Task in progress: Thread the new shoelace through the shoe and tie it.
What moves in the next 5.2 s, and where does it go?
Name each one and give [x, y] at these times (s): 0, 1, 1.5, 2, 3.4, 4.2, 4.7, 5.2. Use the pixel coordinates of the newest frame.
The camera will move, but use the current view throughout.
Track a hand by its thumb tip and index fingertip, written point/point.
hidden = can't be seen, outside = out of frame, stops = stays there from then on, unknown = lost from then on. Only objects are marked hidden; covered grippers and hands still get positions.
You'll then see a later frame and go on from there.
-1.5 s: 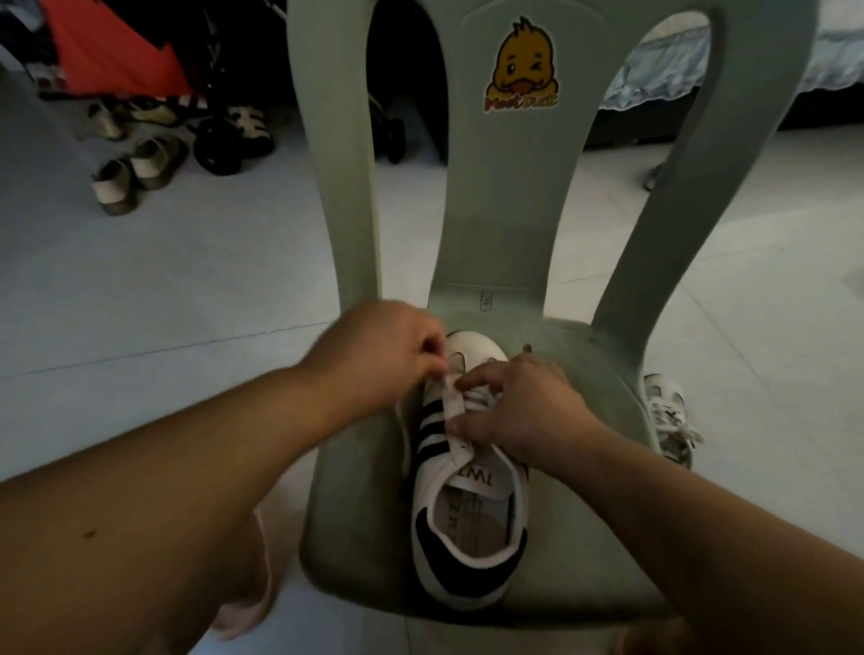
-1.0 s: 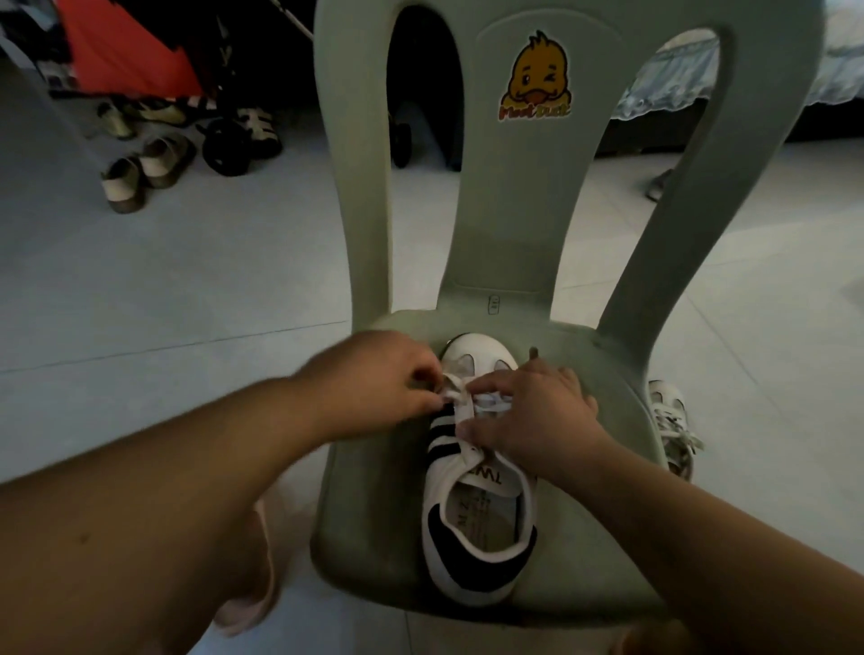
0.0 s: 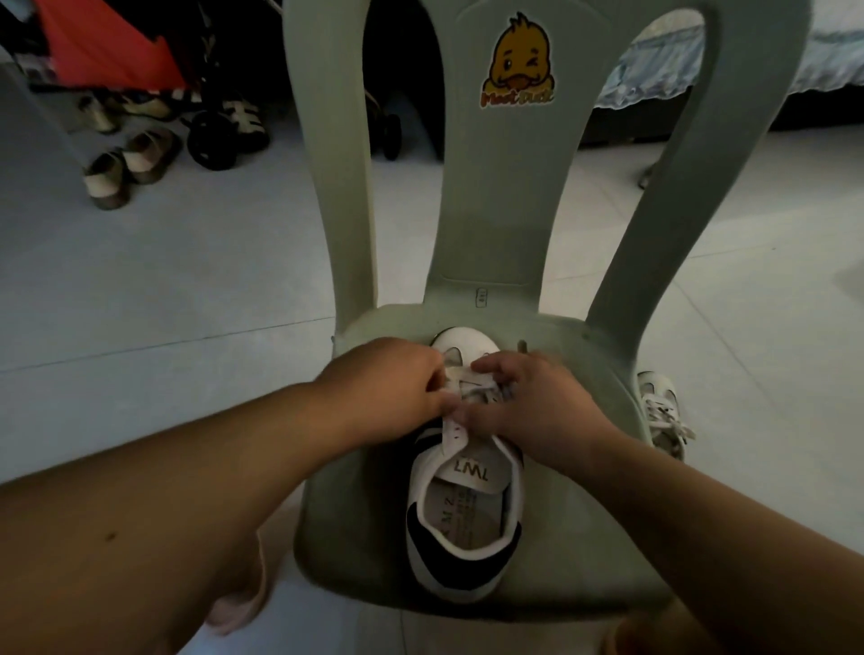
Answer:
white shoelace: [463, 382] [456, 383] [451, 383] [451, 378] [451, 381] [430, 389] [409, 307] [354, 385]
left hand: [466, 397]/[443, 394] [456, 384]/[445, 393] [450, 380]/[428, 393] [453, 374]/[433, 389] [448, 393]/[432, 398] [448, 344]/[441, 365] [307, 212]/[310, 253] [313, 312]/[323, 329]
right hand: [443, 407]/[465, 360] [458, 387]/[457, 385] [456, 385]/[453, 389] [454, 385]/[460, 397] [451, 390]/[458, 397] [454, 365]/[442, 344] [452, 361]/[462, 379] [254, 293]/[309, 331]

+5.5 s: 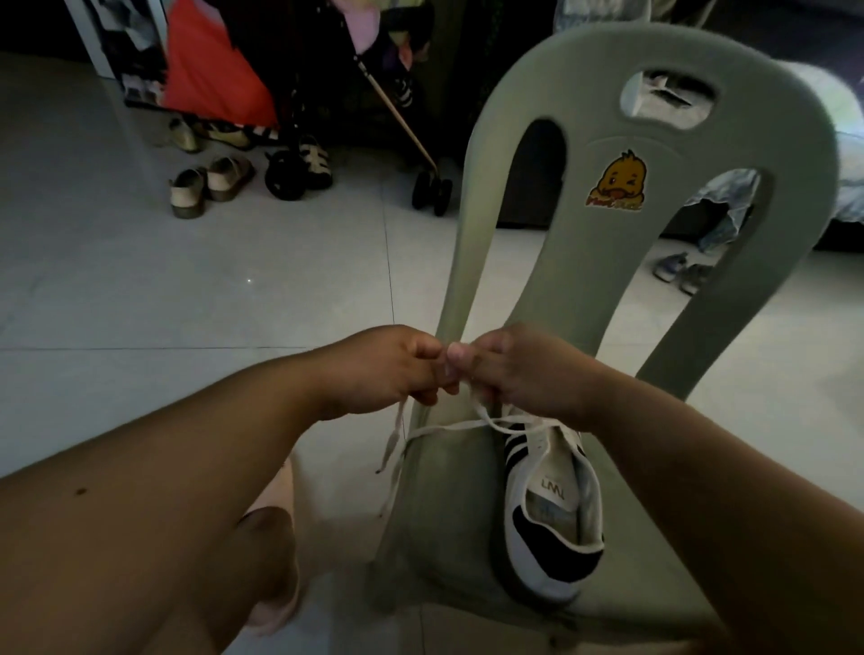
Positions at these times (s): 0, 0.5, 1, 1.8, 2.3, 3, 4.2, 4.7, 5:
white shoelace: [483, 416] [493, 356] [491, 410] [521, 395] [518, 407] [580, 432] [579, 420] [635, 433] [603, 447]
left hand: [468, 355]/[466, 380] [420, 331]/[417, 363] [463, 351]/[461, 375] [520, 329]/[549, 317] [524, 330]/[536, 341] [580, 420]/[566, 429] [593, 405]/[581, 404] [586, 439]/[579, 408] [582, 438]/[587, 405]
right hand: [442, 343]/[454, 388] [537, 353]/[556, 386] [465, 333]/[442, 330] [528, 327]/[516, 337] [584, 379]/[573, 378] [602, 459]/[584, 463] [582, 418]/[573, 426] [799, 430]/[807, 412] [603, 422]/[594, 418]

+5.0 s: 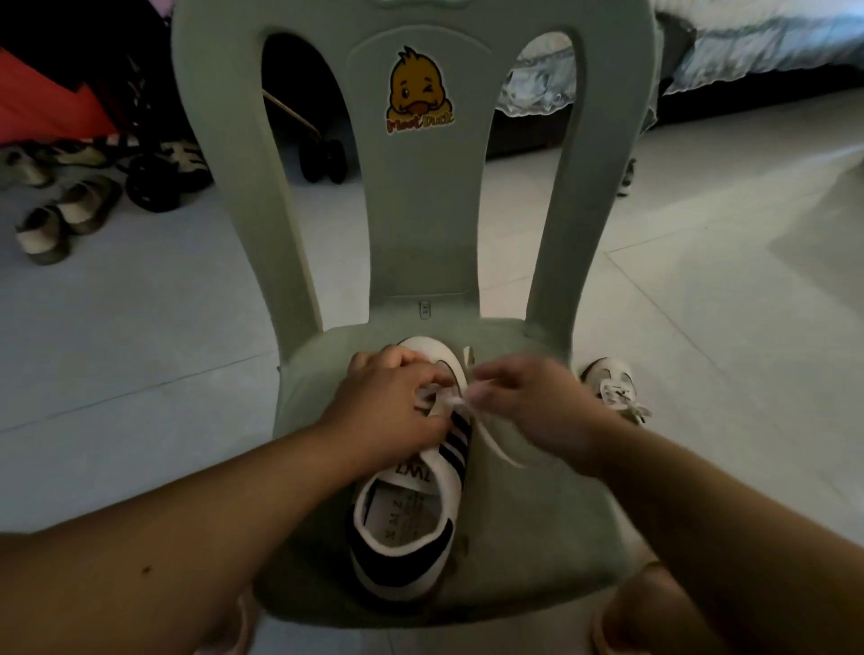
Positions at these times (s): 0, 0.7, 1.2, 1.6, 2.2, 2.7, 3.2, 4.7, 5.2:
white shoelace: [473, 412] [515, 385] [450, 405] [471, 407] [432, 404] [442, 402] [449, 399] [484, 379] [531, 334]
left hand: [451, 407]/[457, 365] [451, 417]/[459, 381] [453, 427]/[453, 380] [449, 415]/[440, 361] [434, 391]/[440, 381] [442, 399]/[443, 395] [446, 382]/[445, 388] [419, 396]/[416, 384] [478, 373]/[504, 356]
right hand: [464, 385]/[462, 380] [597, 318]/[591, 332] [454, 407]/[469, 421] [502, 419]/[522, 429] [436, 386]/[441, 405] [446, 401]/[439, 401] [453, 404]/[455, 406] [523, 321]/[510, 326] [627, 250]/[566, 246]

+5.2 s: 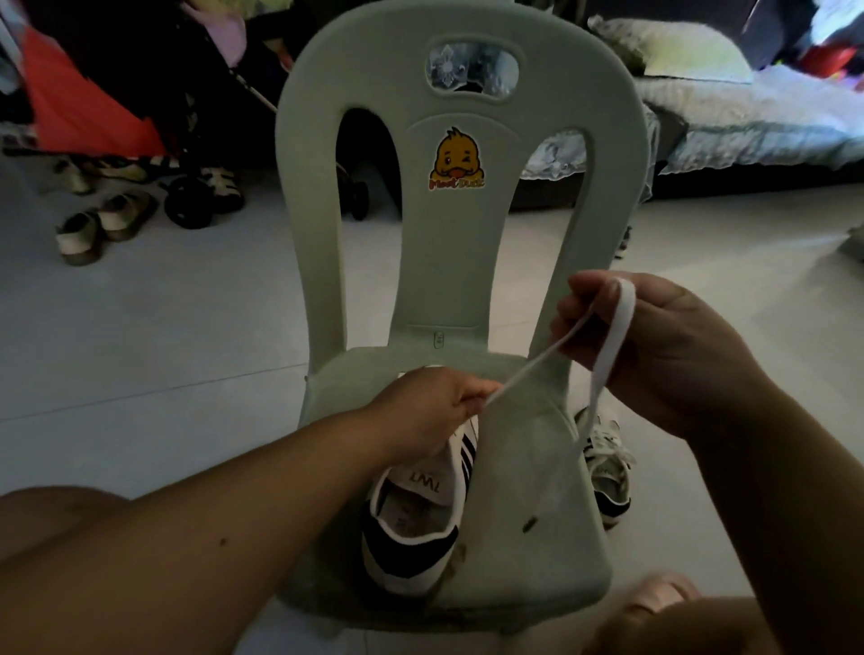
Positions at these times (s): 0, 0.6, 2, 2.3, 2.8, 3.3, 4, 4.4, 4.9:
white shoelace: [540, 361] [575, 366] [417, 412] [409, 411] [401, 409] [365, 393] [410, 412] [385, 413] [392, 414]
left hand: [488, 394]/[511, 383] [462, 384]/[464, 404] [408, 411]/[409, 420] [389, 423]/[407, 421] [402, 405]/[405, 420] [283, 326]/[289, 332] [412, 421]/[404, 420] [336, 416]/[324, 430] [376, 425]/[376, 423]
right hand: [618, 299]/[576, 292] [734, 307]/[725, 306] [422, 417]/[420, 437] [422, 412]/[411, 426] [407, 407]/[395, 415] [395, 435]/[392, 405] [397, 432]/[401, 401] [417, 443]/[431, 385] [407, 413]/[414, 404]

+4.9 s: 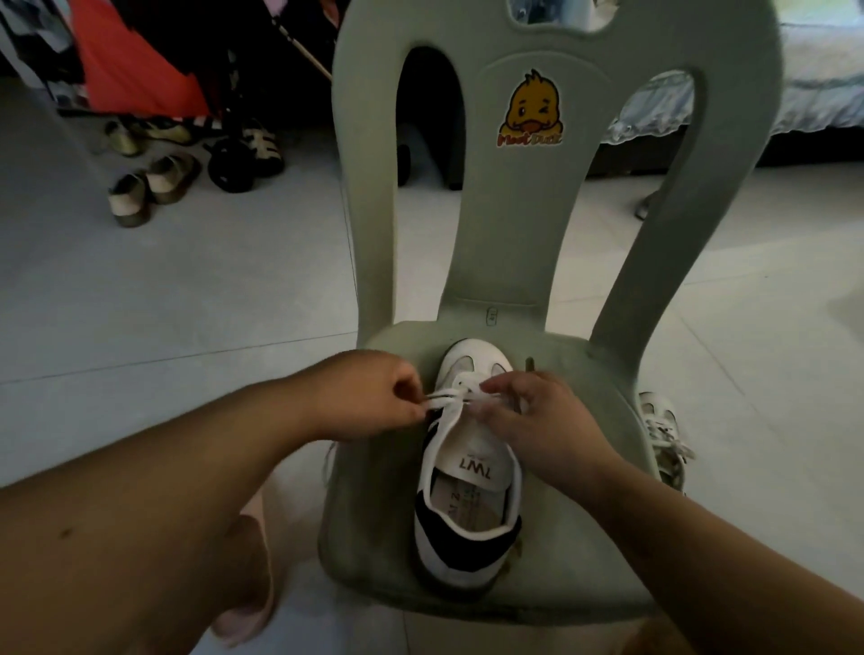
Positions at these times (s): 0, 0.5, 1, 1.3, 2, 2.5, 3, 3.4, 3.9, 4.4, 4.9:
white shoelace: [448, 397] [465, 388] [459, 390] [472, 390] [468, 396] [452, 393] [411, 386] [411, 370] [400, 361] [323, 356] [280, 369]
left hand: [431, 407]/[430, 404] [454, 406]/[445, 411] [447, 382]/[439, 418] [465, 398]/[447, 420] [453, 406]/[438, 418] [436, 387]/[429, 390] [408, 383]/[406, 378] [413, 363]/[400, 391] [372, 329]/[387, 326] [150, 272]/[165, 262] outside
right hand: [466, 397]/[470, 387] [458, 409]/[459, 416] [472, 405]/[469, 413] [505, 392]/[485, 379] [486, 401]/[480, 401] [478, 387]/[471, 381] [419, 378]/[416, 382] [418, 365]/[426, 375] [421, 371]/[423, 385] [422, 390]/[421, 405] [424, 396]/[428, 410]

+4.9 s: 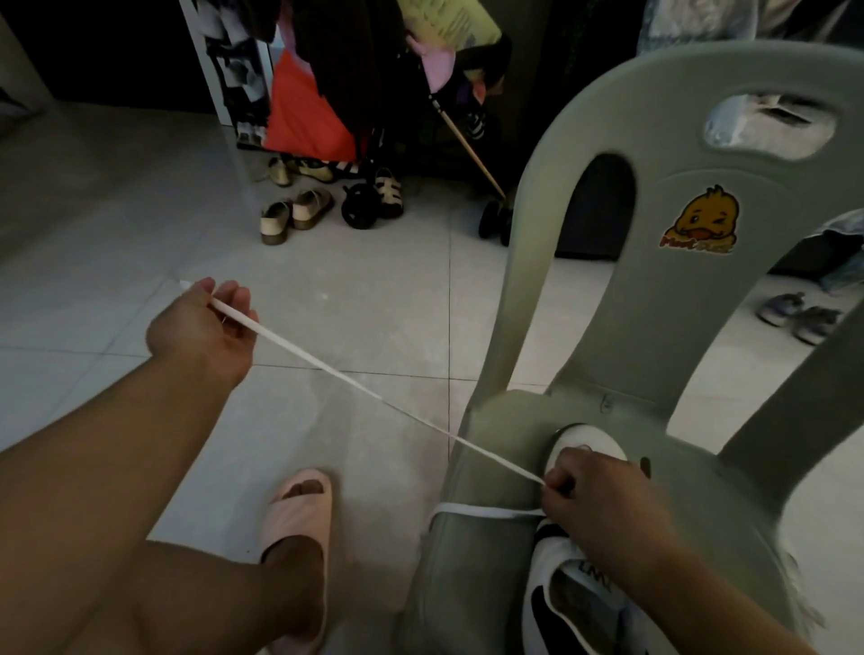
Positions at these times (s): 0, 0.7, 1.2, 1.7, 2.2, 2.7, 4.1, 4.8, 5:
white sneaker with black stripes: [583, 560] [587, 568] [592, 576] [606, 579] [594, 574] [583, 572] stops
white shoelace: [412, 416] [541, 486] [636, 517] [645, 523] [504, 480] [660, 519] [698, 523] [616, 513] [624, 516]
left hand: [212, 288]/[220, 275] [543, 407]/[577, 395] [631, 520]/[628, 515] [656, 521]/[640, 519] [650, 517]/[652, 522] [662, 544]/[650, 506] [641, 546]/[640, 498] [629, 573]/[627, 477] [628, 561]/[626, 477]
right hand: [542, 477]/[544, 493] [576, 506]/[590, 446] [640, 546]/[618, 549] [658, 574]/[634, 557] [675, 516]/[633, 522] [696, 514]/[674, 516] outside [633, 513]/[636, 529] [645, 514]/[654, 539]

